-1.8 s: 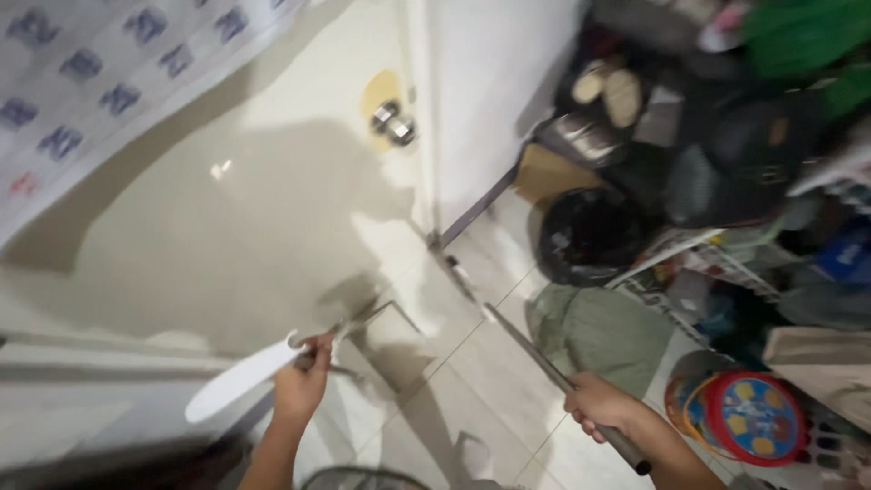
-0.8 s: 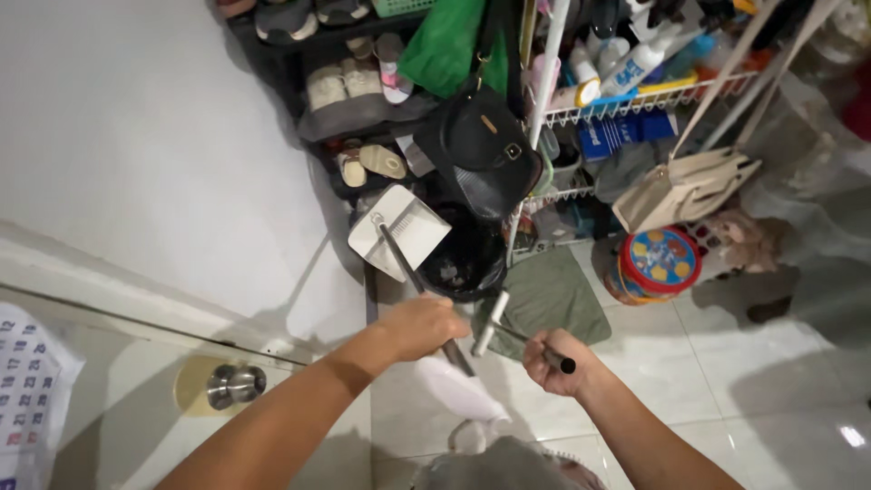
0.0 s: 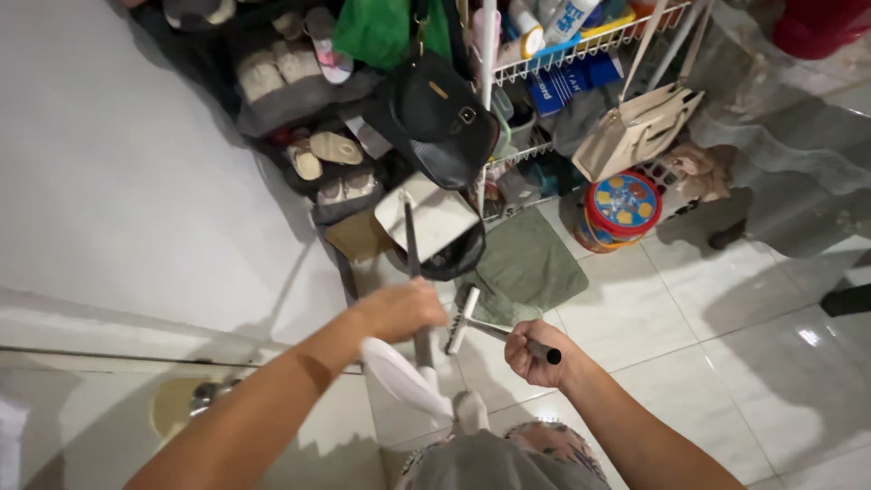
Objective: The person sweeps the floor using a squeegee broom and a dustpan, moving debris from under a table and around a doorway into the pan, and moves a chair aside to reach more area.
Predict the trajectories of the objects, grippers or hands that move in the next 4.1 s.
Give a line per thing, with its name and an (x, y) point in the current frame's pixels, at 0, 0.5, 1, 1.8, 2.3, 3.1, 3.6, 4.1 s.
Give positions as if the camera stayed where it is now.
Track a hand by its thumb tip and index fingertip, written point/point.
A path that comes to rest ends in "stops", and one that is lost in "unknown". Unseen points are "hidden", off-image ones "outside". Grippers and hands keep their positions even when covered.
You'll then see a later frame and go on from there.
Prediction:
white long-handled dustpan: (423, 218) (404, 210) (449, 233) (375, 346) (394, 382) (388, 364) (391, 363) (406, 364)
squeegee broom with metal handle: (498, 333) (532, 347) (575, 381) (517, 362) (447, 335) (470, 340) (451, 348) (502, 357)
left hand: (424, 326)/(430, 331) (419, 340)/(425, 342) (459, 364)/(465, 367) (364, 414)/(363, 400) (372, 405)/(372, 400) (379, 374)/(379, 371) (382, 375)/(382, 373) (389, 374)/(381, 369)
right hand: (514, 335)/(526, 337) (550, 355)/(564, 358) (590, 385)/(605, 387) (557, 417)/(559, 412) (491, 362)/(490, 355) (498, 382)/(496, 373) (482, 404)/(479, 398) (543, 382)/(558, 395)

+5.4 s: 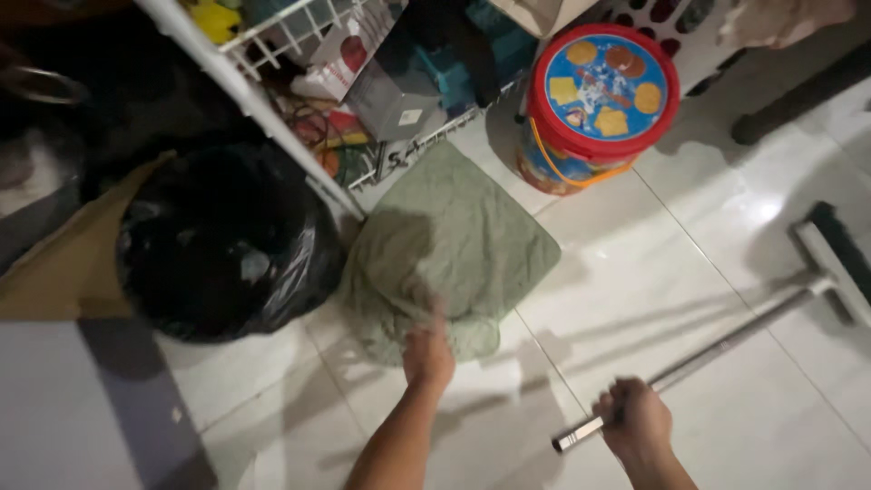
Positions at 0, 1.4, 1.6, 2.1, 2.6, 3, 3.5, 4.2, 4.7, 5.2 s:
squeegee broom with metal handle: (728, 343) outside outside outside outside outside outside (783, 432) (587, 258) (505, 241)
olive green cloth: (444, 255) outside outside hidden hidden (680, 59) (639, 76) stops
left hand: (445, 338)/(419, 305) outside unknown
right hand: (619, 378)/(621, 383) outside outside unknown

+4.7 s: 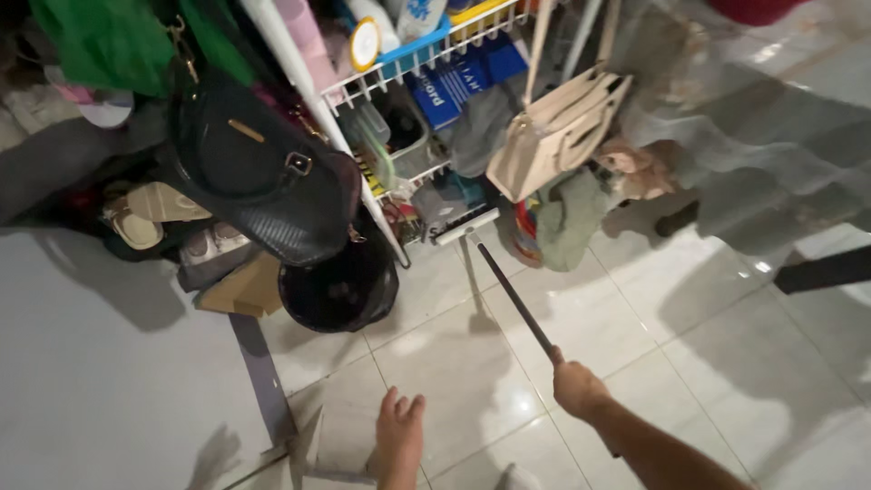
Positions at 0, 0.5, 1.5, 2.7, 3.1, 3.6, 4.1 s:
white long-handled dustpan: (338, 449) (338, 449) (338, 449) (338, 449) (336, 437) (351, 412) (339, 439)
squeegee broom with metal handle: (517, 302) (485, 286) (445, 302) (462, 368) (520, 341) (419, 472) (435, 469)
left hand: (421, 398)/(395, 390) (426, 367)/(408, 359) (421, 369)/(406, 362) outside (252, 483)/(259, 480) (310, 445)/(312, 450) (296, 484)/(300, 481)
right hand: (555, 363)/(565, 366) (508, 354)/(514, 336) (497, 372)/(487, 343) (495, 441)/(499, 414) (573, 421)/(559, 394) outside outside

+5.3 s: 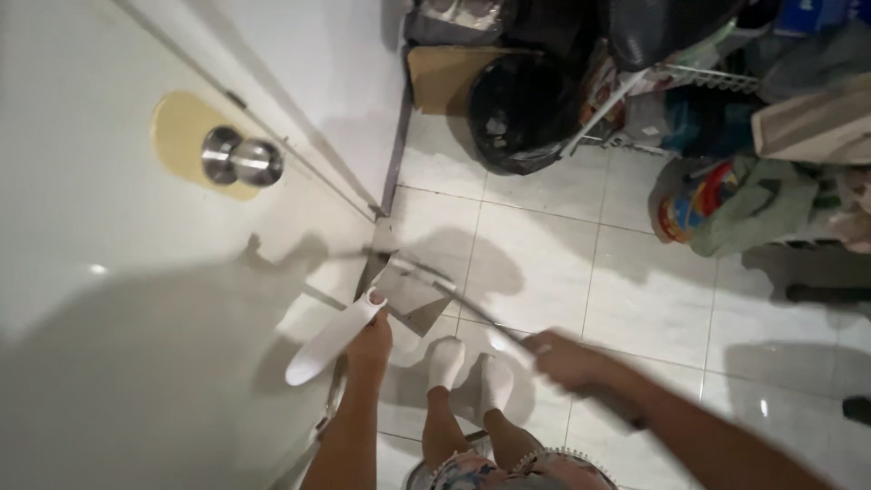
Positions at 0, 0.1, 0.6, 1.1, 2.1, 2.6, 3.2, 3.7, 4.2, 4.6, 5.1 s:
white long-handled dustpan: (403, 302) (404, 304) (399, 331) (391, 319) (392, 345) (386, 362) (377, 383) (386, 327) (400, 212) (396, 219) (402, 237)
squeegee broom with metal handle: (493, 323) (508, 304) (468, 353) (477, 167) (505, 269) (454, 379) (414, 424) (514, 272) (515, 348) (428, 425) (544, 268)
left hand: (381, 306)/(377, 310) (380, 311)/(376, 311) (370, 340)/(367, 340) (376, 343)/(377, 348) (376, 369)/(372, 374) (366, 386)/(365, 396) (356, 414)/(354, 415) (343, 372)/(346, 370) (334, 296)/(341, 297) (316, 310)/(326, 307) (349, 290)/(355, 293)
right hand: (536, 366)/(529, 346) (559, 352)/(549, 332) (513, 395)/(503, 373) (510, 211)/(517, 212) (546, 316)/(541, 305) (513, 415)/(503, 388) (458, 413)/(458, 393) (573, 318)/(577, 302) (549, 398)/(545, 397) (448, 408)/(449, 419) (601, 267)/(576, 279)

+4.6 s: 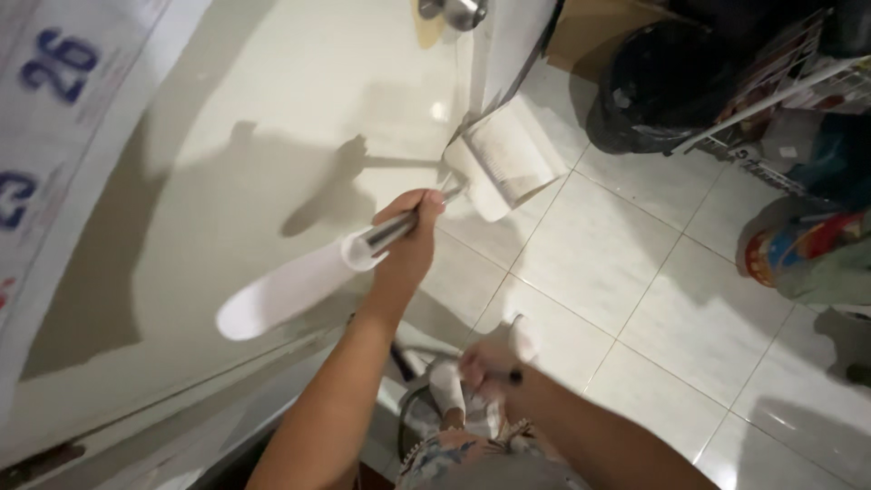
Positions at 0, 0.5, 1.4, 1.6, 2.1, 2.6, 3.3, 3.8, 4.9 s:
white long-handled dustpan: (501, 161) (508, 176) (520, 192) (513, 183) (509, 172) (535, 215) (673, 431) (665, 444) (696, 435)
squeegee broom with metal handle: (452, 363) (610, 266) (655, 344) (533, 300) (629, 328) (572, 313) outside outside (569, 448)
left hand: (435, 198)/(439, 202) (458, 199)/(457, 206) (508, 204)/(505, 207) (510, 205)/(504, 205) (500, 196)/(498, 195) (514, 206)/(516, 204) (644, 368)/(647, 370) (643, 372)/(647, 371) (700, 397)/(695, 405)
right hand: (475, 356)/(474, 365) (669, 283)/(637, 287) (610, 389)/(609, 389) (499, 350)/(499, 342) (586, 374)/(586, 371) (541, 377)/(539, 368) outside outside (534, 439)/(533, 442)

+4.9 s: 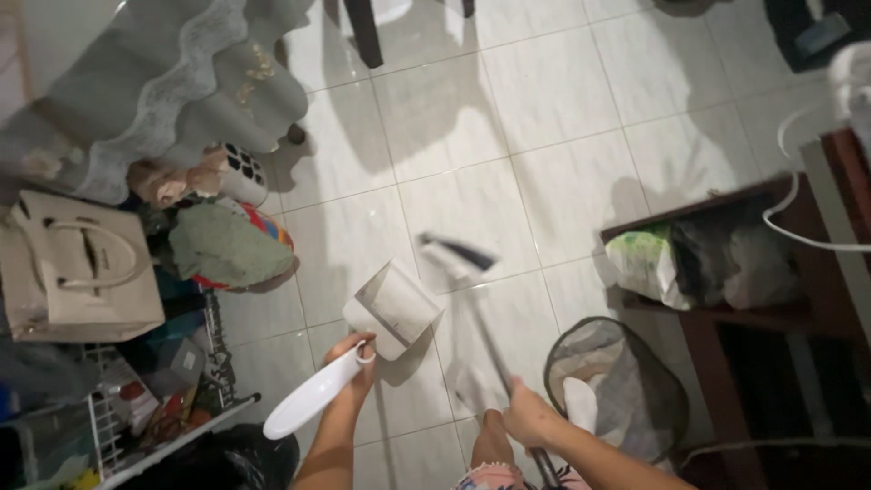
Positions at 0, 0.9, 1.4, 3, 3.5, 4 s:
white long-handled dustpan: (391, 312) (417, 314) (418, 309) (312, 457) (341, 474) outside
squeegee broom with metal handle: (490, 348) (575, 331) (482, 380) (409, 211) (400, 434) (393, 287)
left hand: (363, 346)/(372, 336) (384, 343)/(390, 338) (397, 349)/(399, 344) outside outside outside
right hand: (513, 398)/(514, 377) (628, 414)/(617, 389) (511, 428)/(503, 410) (459, 251)/(456, 248) (485, 422)/(468, 405) (462, 289)/(456, 276)

